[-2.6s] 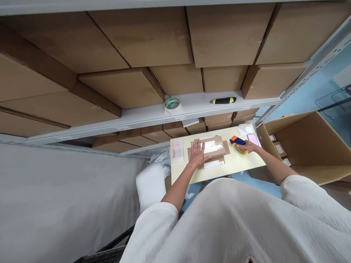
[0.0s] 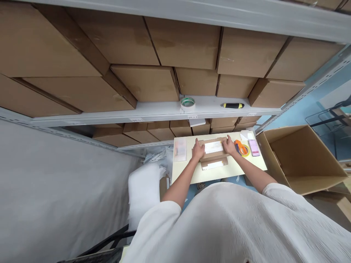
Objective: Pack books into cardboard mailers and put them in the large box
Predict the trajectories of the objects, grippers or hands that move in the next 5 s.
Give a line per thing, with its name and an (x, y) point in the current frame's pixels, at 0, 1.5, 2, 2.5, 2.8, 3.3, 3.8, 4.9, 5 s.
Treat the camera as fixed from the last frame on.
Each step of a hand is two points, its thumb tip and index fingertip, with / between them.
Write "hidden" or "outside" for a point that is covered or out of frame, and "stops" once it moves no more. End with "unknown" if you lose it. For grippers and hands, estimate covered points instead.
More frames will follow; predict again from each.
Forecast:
wrapped pale pink book: (180, 149) (180, 149) (180, 149) (180, 149) (180, 149) (180, 146) (182, 150) (172, 136) (202, 132)
left hand: (203, 144)/(196, 137) (199, 142)/(190, 138) (198, 142)/(199, 138) (202, 160)/(202, 147) (204, 159)/(202, 145) (180, 147)/(182, 144) (182, 151)/(176, 151) (176, 143)/(170, 139) (195, 140)/(193, 136)

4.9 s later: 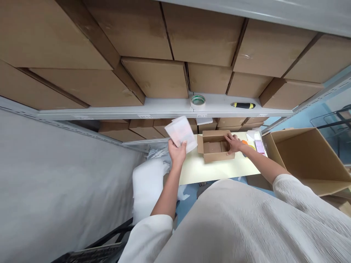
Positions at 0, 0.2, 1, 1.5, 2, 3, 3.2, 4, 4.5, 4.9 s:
orange and blue tape dispenser: (247, 145) (247, 145) (247, 145) (247, 145) (247, 145) (247, 145) (247, 147) (247, 142) (225, 139) (223, 140)
wrapped pale pink book: (181, 134) (212, 131) (222, 146) (222, 146) (222, 146) hidden hidden hidden hidden hidden
left hand: (184, 140)/(178, 136) (204, 139)/(201, 135) (198, 139)/(197, 135) (203, 159)/(205, 144) (206, 147)/(202, 141) (210, 151)/(206, 143) stops
right hand: (226, 155)/(223, 135) (227, 155)/(224, 135) (241, 141)/(240, 138) (234, 143)/(234, 138) (231, 139)/(231, 128) (234, 148)/(233, 142) (241, 150)/(243, 147) (246, 147)/(247, 146) (231, 143)/(226, 140) (231, 142)/(229, 137)

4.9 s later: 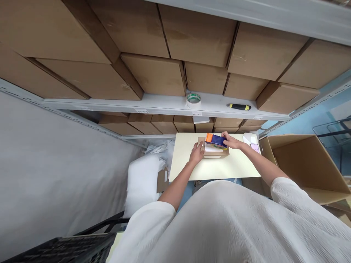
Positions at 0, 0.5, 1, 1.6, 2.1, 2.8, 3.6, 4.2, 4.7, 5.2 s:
orange and blue tape dispenser: (217, 140) (219, 140) (223, 141) (224, 141) (224, 141) (219, 142) (215, 142) stops
left hand: (205, 151)/(202, 142) (205, 151)/(201, 142) (204, 143)/(205, 138) (213, 140)/(212, 137) (217, 140)/(213, 137) (207, 143)/(204, 138) (195, 140)/(191, 137) (192, 147)/(187, 143) (197, 148)/(194, 145) (197, 148)/(198, 142)
right hand: (224, 143)/(223, 138) (222, 148)/(222, 141) (224, 149)/(227, 142) (226, 150)/(228, 142) (225, 150)/(227, 143) (225, 150)/(224, 144) (223, 149)/(221, 143) (223, 147)/(221, 142) stops

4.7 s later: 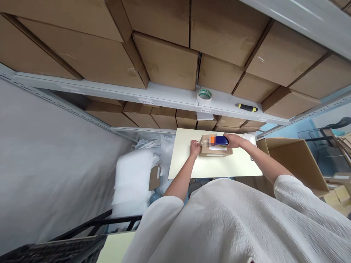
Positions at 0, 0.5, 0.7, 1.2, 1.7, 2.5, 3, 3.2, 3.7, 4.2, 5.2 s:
orange and blue tape dispenser: (219, 140) (219, 140) (219, 141) (226, 141) (249, 144) (239, 145) (236, 144) (236, 145) (245, 149) (245, 152) (244, 154)
left hand: (200, 145)/(196, 142) (201, 145)/(202, 139) (207, 148)/(209, 138) (206, 149)/(207, 138) (205, 149)/(206, 138) (206, 150)/(205, 137) (206, 149)/(205, 136) (206, 149)/(206, 136) (206, 149)/(205, 136) (207, 150)/(205, 136) (213, 143)/(208, 134)
right hand: (226, 147)/(224, 140) (226, 147)/(224, 140) (226, 147)/(224, 141) (233, 148)/(229, 141) (255, 150)/(250, 144) (242, 151)/(237, 144) (236, 149)/(235, 143) (238, 150)/(235, 142) (240, 153)/(243, 150) (242, 155)/(244, 153) (219, 142)/(227, 136)

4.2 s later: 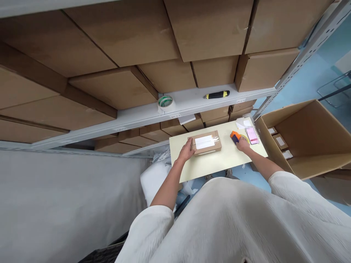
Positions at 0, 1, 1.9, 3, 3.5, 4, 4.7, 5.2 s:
white shipping label: hidden (239, 124) (239, 124) (242, 121) (250, 116) stops
white label backing strip: (244, 123) (244, 123) (244, 123) (246, 116) (251, 115) (249, 114) stops
left hand: (196, 150)/(191, 137) (199, 142)/(192, 134) (203, 143)/(207, 134) (239, 130)/(242, 127) (247, 121)/(246, 118) (247, 120)/(245, 118) (246, 122)/(244, 118) (243, 122)/(244, 118)
right hand: (237, 142)/(240, 139) (206, 139)/(213, 129) (237, 140)/(238, 137) (246, 122)/(244, 119) (251, 116)/(251, 114) (248, 116)/(250, 114) (247, 118)/(248, 115) (246, 119)/(248, 117)

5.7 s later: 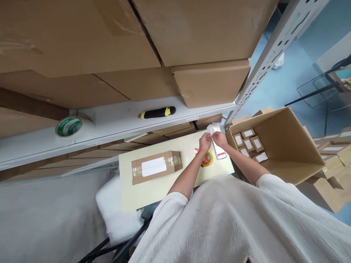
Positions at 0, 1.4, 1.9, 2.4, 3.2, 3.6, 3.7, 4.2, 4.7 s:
white shipping label: (212, 131) (199, 134) (194, 138) (183, 148) (147, 171) (151, 170) (152, 170) stops
white label backing strip: (216, 129) (217, 132) (210, 136) (219, 135) stops
left hand: (210, 139)/(211, 135) (190, 140)/(189, 136) (190, 143)/(189, 138) (178, 151)/(172, 145) (139, 172)/(132, 166) (143, 173)/(136, 164) (143, 174)/(138, 164) (145, 174)/(141, 164) (144, 177)/(146, 168)
right hand: (212, 137)/(211, 137) (227, 134)/(226, 134) (218, 137)/(216, 135) (193, 149)/(192, 145) (154, 168)/(158, 165) (165, 165)/(165, 154) (166, 165)/(167, 153) (167, 166)/(165, 155) (165, 167)/(164, 159)

